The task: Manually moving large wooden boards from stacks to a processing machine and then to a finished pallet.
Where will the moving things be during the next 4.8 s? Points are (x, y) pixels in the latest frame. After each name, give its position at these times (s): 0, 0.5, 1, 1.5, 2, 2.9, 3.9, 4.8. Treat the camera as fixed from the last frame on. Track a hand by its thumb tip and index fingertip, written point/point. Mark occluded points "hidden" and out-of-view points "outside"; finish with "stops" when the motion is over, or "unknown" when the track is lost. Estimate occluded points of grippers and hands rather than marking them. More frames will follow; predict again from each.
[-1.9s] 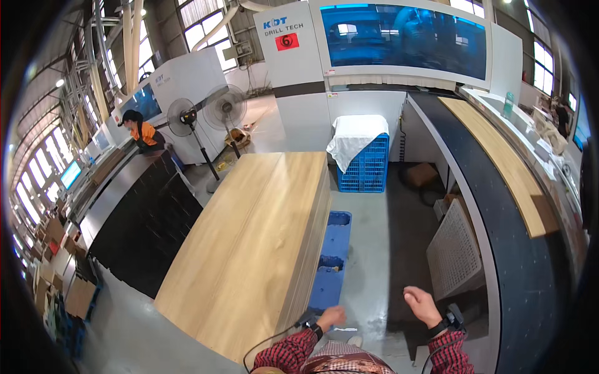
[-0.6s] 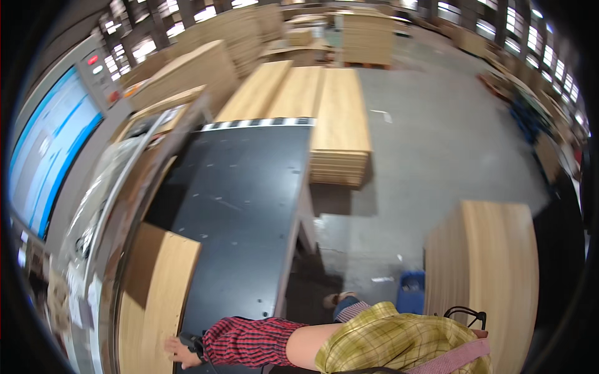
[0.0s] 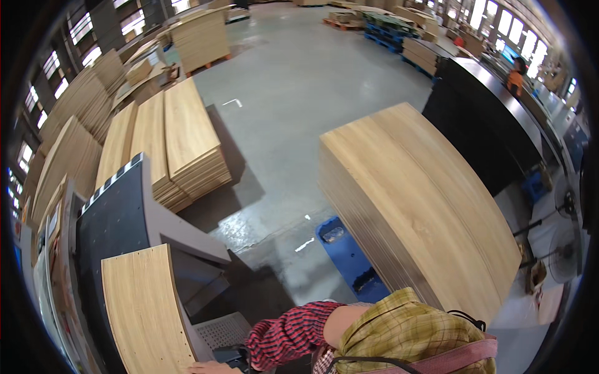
long light wooden board: (150, 327) (201, 326) (204, 371) outside outside (220, 352) (373, 231) (410, 245)
left hand: outside outside outside outside outside outside (299, 213)/(284, 226) (457, 200)/(450, 200)
right hand: outside outside outside outside outside (292, 368)/(281, 365) (447, 281)/(438, 276) (442, 321)/(434, 315)

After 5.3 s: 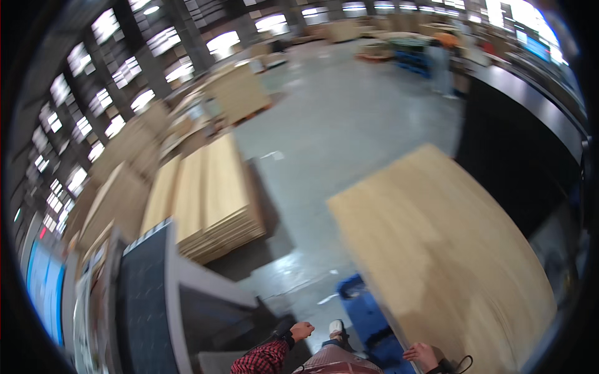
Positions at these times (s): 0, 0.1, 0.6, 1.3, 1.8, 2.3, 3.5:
long light wooden board: (421, 290) (381, 197) (381, 197) (381, 197) (381, 197) hidden hidden
long light wooden board: (225, 178) (225, 178) (225, 178) (225, 178) (225, 178) (225, 179) (198, 170)
left hand: (313, 327)/(311, 329) (287, 330)/(288, 332) (256, 316)/(261, 319) (218, 249)/(222, 250) (215, 238)/(219, 240) (215, 229)/(219, 228) (189, 188)/(185, 188)
right hand: (416, 343)/(411, 347) (400, 325)/(395, 330) (268, 303)/(269, 306) (245, 237)/(246, 240) (246, 226)/(247, 229) (262, 210)/(270, 210) (201, 175)/(202, 177)

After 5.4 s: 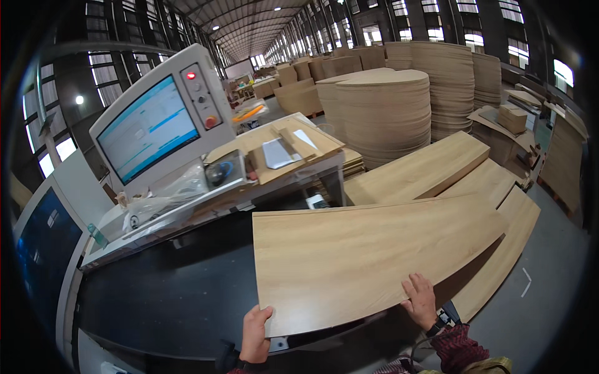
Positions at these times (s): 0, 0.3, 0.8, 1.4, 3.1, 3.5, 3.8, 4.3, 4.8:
long light wooden board: (374, 257) (275, 287) (218, 284) (163, 307) (96, 297) (103, 298) (101, 292) (100, 288) (97, 285)
left hand: (272, 308)/(278, 304) (161, 326)/(171, 324) (174, 339)/(170, 329) (158, 346)/(153, 338) (103, 326)/(102, 319) (104, 323)/(102, 315) (102, 315)/(100, 308) (102, 308)/(99, 302) (100, 305)/(97, 299)
right hand: (401, 302)/(407, 282) (313, 343)/(315, 314) (245, 359)/(234, 338) (172, 350)/(166, 335) (123, 331)/(122, 319) (122, 331)/(120, 319) (117, 323)/(116, 312) (114, 314)/(112, 302) (110, 307)/(109, 294)

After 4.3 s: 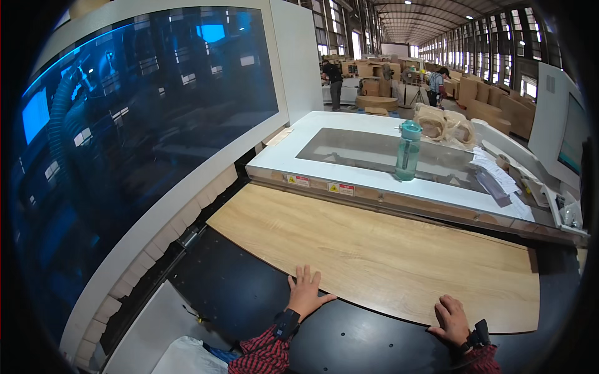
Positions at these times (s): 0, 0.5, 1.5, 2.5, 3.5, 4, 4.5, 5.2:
long light wooden board: (370, 257) (360, 243) (371, 252) (366, 247) (359, 249) (385, 254) (450, 275) (450, 275)
left hand: (334, 296)/(316, 272) (317, 282)/(301, 259) (361, 291)/(360, 274) unknown
right hand: (429, 331)/(439, 307) (414, 313)/(422, 286) (440, 308)/(448, 290) (442, 312)/(451, 293) (442, 313)/(451, 293) (439, 310)/(450, 294) outside unknown

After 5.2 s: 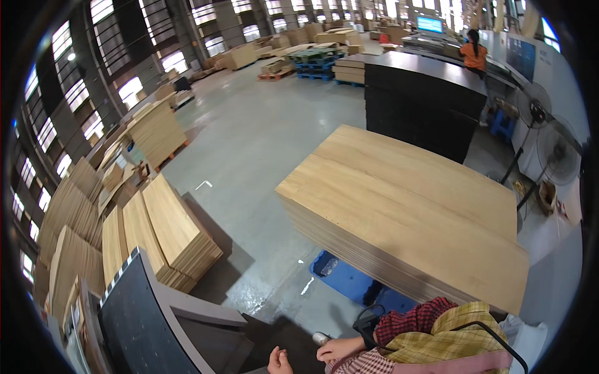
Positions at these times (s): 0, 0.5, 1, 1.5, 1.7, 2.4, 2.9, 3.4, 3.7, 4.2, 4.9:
long light wooden board: (393, 229) (393, 229) (393, 229) (393, 229) (393, 229) (466, 245) (465, 235) (448, 244) (447, 246) (435, 243) (439, 248)
left hand: (283, 355)/(279, 348) (260, 304)/(259, 302) (330, 279)/(332, 279) (364, 283)/(365, 284) (384, 300)/(381, 302) (423, 279)/(417, 286) (440, 281)/(439, 286) (451, 293)/(450, 297) (447, 291)/(446, 294) (452, 289)/(453, 289) (445, 287)/(447, 288)
right hand: (323, 361)/(323, 362) (301, 313)/(302, 317) (354, 293)/(351, 295) (381, 339)/(377, 340) (407, 347)/(402, 347) (467, 339)/(463, 339) (516, 317)/(516, 320) (515, 293)/(509, 295) (514, 289)/(509, 294) (505, 287)/(501, 291) (500, 285)/(495, 286)

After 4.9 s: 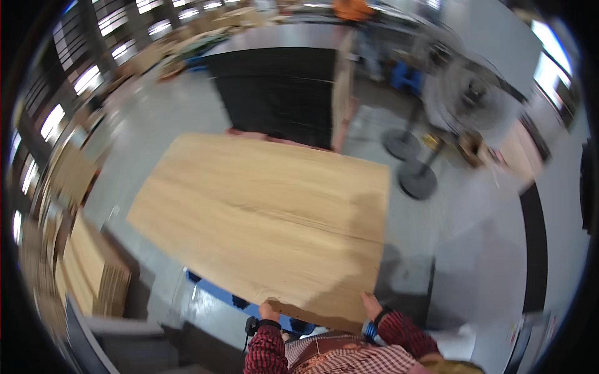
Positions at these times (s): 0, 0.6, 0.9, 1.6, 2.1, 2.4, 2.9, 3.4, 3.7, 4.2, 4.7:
long light wooden board: (257, 257) (254, 256) (262, 249) (256, 250) (255, 251) (252, 250) (247, 250) (245, 224) stops
left hand: (270, 302)/(275, 301) (268, 308)/(266, 300) (268, 308)/(269, 303) (269, 311)/(266, 305) (271, 314)/(269, 307) (273, 312)/(273, 306) (268, 308)/(272, 307) (243, 351)/(246, 350) outside (183, 371)/(186, 370) unknown
right hand: (361, 293)/(357, 292) (350, 292)/(357, 296) (351, 293)/(358, 299) (345, 291)/(351, 297) (351, 293)/(355, 299) (355, 292)/(359, 298) (359, 293)/(366, 288) (283, 307)/(287, 291) (284, 306)/(284, 284) (279, 293)/(283, 282) (177, 280)/(183, 278)

